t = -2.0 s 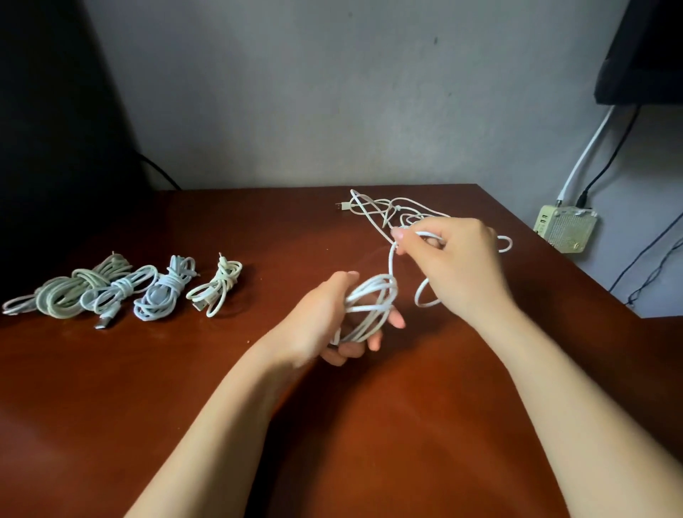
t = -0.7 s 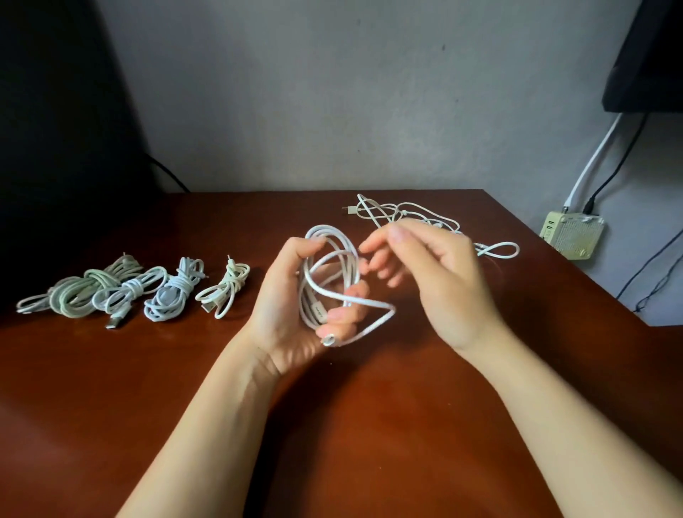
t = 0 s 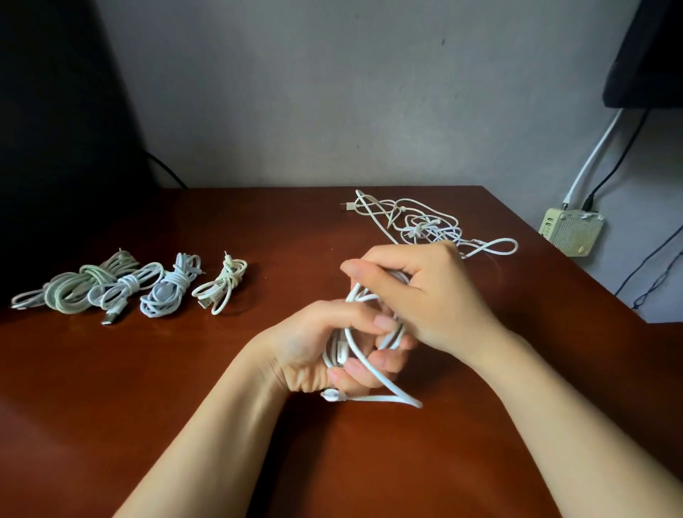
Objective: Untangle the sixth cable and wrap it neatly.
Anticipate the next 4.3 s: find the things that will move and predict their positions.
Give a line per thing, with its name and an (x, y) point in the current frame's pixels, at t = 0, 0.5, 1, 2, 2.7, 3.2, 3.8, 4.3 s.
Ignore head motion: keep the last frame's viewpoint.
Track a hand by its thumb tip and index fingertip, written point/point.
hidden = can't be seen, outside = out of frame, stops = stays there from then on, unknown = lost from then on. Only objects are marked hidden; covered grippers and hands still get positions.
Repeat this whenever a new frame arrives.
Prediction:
white charging cable: (366, 331) (373, 333) (385, 304) (382, 278) (383, 270) (414, 230) (419, 224) (397, 260)
left hand: (402, 338)/(406, 358) (391, 349)/(414, 350) (397, 304)/(419, 312) (337, 232)/(345, 259) (320, 225)/(340, 237) (360, 254)/(375, 277) (410, 294)/(410, 307) (410, 288)/(381, 312)
right hand: (341, 260)/(356, 296) (336, 280)/(345, 297) (373, 244)/(383, 260) (383, 240)/(390, 260) (387, 230)/(386, 255) (430, 195)/(419, 198) (443, 201)/(437, 228) (407, 231)/(411, 240)

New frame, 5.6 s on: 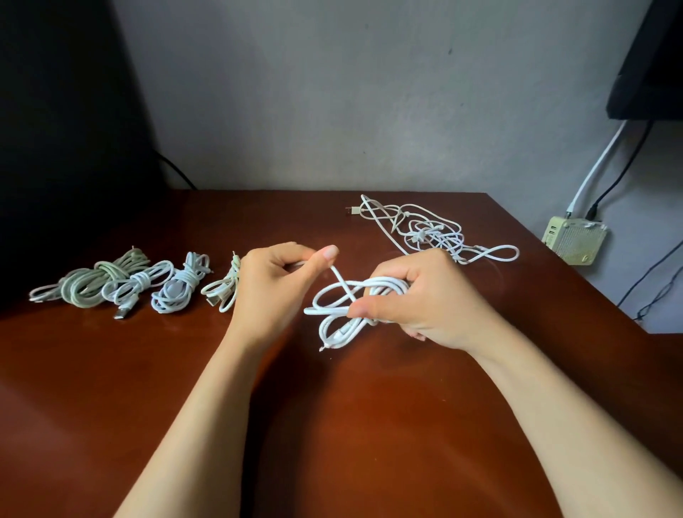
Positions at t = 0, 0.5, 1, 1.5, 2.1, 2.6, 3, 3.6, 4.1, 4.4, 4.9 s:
white charging cable: (352, 307) (364, 296) (356, 307) (415, 221) (411, 270) (389, 295) (357, 293) (409, 257) (391, 291) (380, 291) (381, 272)
left hand: (334, 246)/(331, 273) (349, 239)/(353, 288) (336, 226)/(344, 263) (420, 282)/(403, 314) (411, 319)/(391, 328) (384, 266)/(372, 276) (343, 250)/(351, 272) (406, 296)/(389, 320) (383, 311)/(359, 328) (386, 290)/(374, 300) (376, 255)/(365, 250)
right hand: (347, 312)/(371, 318) (386, 231)/(380, 284) (364, 250)/(377, 303) (445, 187)/(440, 241) (436, 225)/(448, 264) (394, 245)/(426, 280) (370, 244)/(381, 298) (440, 223)/(455, 267) (404, 261)/(416, 288) (396, 248)/(410, 282) (397, 235)/(406, 274)

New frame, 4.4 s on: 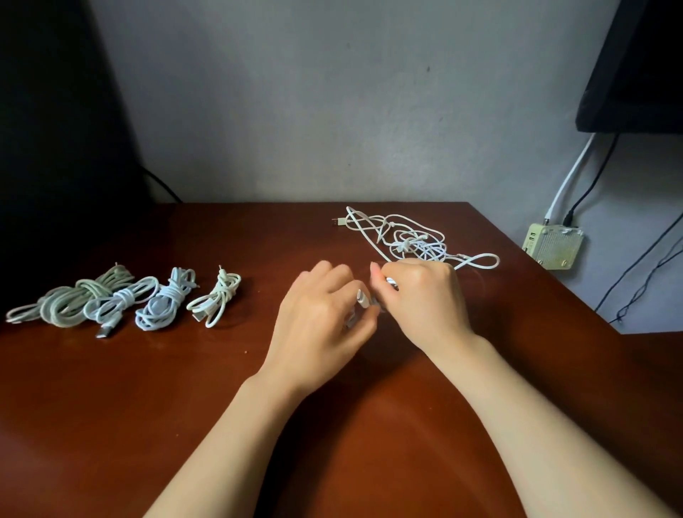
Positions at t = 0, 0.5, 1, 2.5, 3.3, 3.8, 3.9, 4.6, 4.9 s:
white charging cable: (365, 302) (365, 284) (366, 277) (359, 266) (353, 276) (359, 281) (363, 281) (365, 267) (366, 251)
left hand: (370, 301)/(359, 311) (360, 268)/(348, 264) (358, 268)/(352, 271) (353, 267)/(346, 245) (360, 267)/(348, 258) (353, 269)/(344, 256) (358, 270)/(367, 253) (349, 266)/(357, 250) (356, 265)/(373, 243)
right hand: (379, 260)/(394, 292) (379, 247)/(389, 285) (392, 241)/(393, 282) (362, 260)/(366, 256) (353, 275)/(359, 274) (349, 271)/(356, 274) (354, 268)/(356, 271) (370, 250)/(370, 251) (384, 242)/(385, 236)

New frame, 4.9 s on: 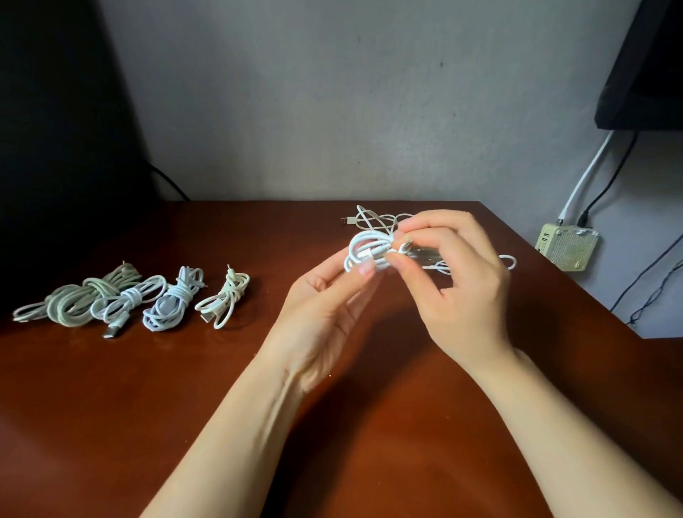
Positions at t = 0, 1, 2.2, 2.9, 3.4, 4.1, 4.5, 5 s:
white charging cable: (382, 252) (366, 261) (364, 254) (355, 276) (339, 264) (342, 251) (358, 258) (338, 260)
left hand: (372, 267)/(389, 244) (353, 240)/(363, 223) (350, 254)/(345, 249) (368, 306)/(376, 257) (337, 248)/(343, 247) (346, 245)/(351, 243) (356, 250)/(368, 241) (336, 251)/(353, 240)
right hand: (401, 242)/(402, 237) (382, 254)/(386, 261) (374, 257)/(369, 252) (376, 263)/(358, 253) (371, 265)/(353, 252) (400, 231)/(384, 227) (378, 245)/(386, 234) (391, 243)/(403, 243)

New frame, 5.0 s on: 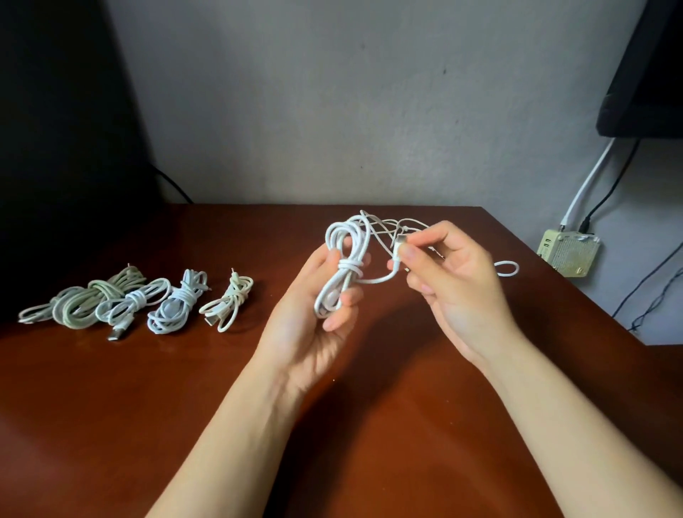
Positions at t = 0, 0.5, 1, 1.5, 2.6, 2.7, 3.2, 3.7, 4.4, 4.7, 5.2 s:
white charging cable: (344, 265) (334, 264) (350, 268) (373, 269) (385, 286) (381, 288) (380, 280) (381, 279) (379, 284) (380, 283) (374, 287)
left hand: (341, 257)/(358, 245) (349, 259)/(364, 265) (359, 257)/(372, 253) (368, 267)/(377, 263) (404, 314)/(398, 272) (396, 309)/(389, 268) (395, 296)/(382, 254) (387, 296)/(376, 271) (391, 296)/(378, 251) (372, 306)/(369, 250) (378, 299)/(372, 262)
right hand: (396, 249)/(408, 249) (386, 246)/(393, 247) (396, 245)/(407, 248) (373, 270)/(383, 273) (386, 269)/(383, 257) (383, 272)/(379, 259) (382, 272)/(374, 261) (381, 274)/(368, 251) (383, 282)/(368, 261) (371, 290)/(367, 264) (370, 290)/(369, 265)

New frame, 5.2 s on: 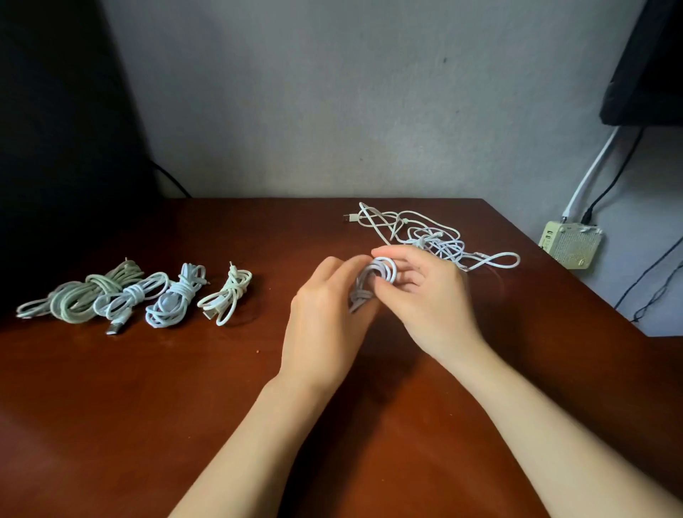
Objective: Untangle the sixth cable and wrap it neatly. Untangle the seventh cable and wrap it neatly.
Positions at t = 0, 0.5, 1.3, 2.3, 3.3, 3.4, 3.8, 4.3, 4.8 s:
white charging cable: (372, 279) (377, 277) (248, 316) outside outside stops
tangled white cable: (428, 237) (428, 237) (428, 237) (428, 237) (428, 237) (427, 239) (401, 254) (387, 272) (384, 282)
left hand: (377, 291)/(371, 254) (384, 306)/(380, 269) (281, 347)/(265, 299) outside (365, 293)/(376, 281) (362, 295)/(373, 284) (374, 303)/(374, 272) (323, 265)/(306, 282) (332, 250)/(336, 292)
right hand: (369, 282)/(368, 256) (393, 271)/(390, 239) (256, 305)/(266, 261) outside (437, 277)/(436, 259) (433, 273)/(436, 276) (371, 288)/(374, 293) (424, 266)/(438, 292) (416, 254)/(440, 199)

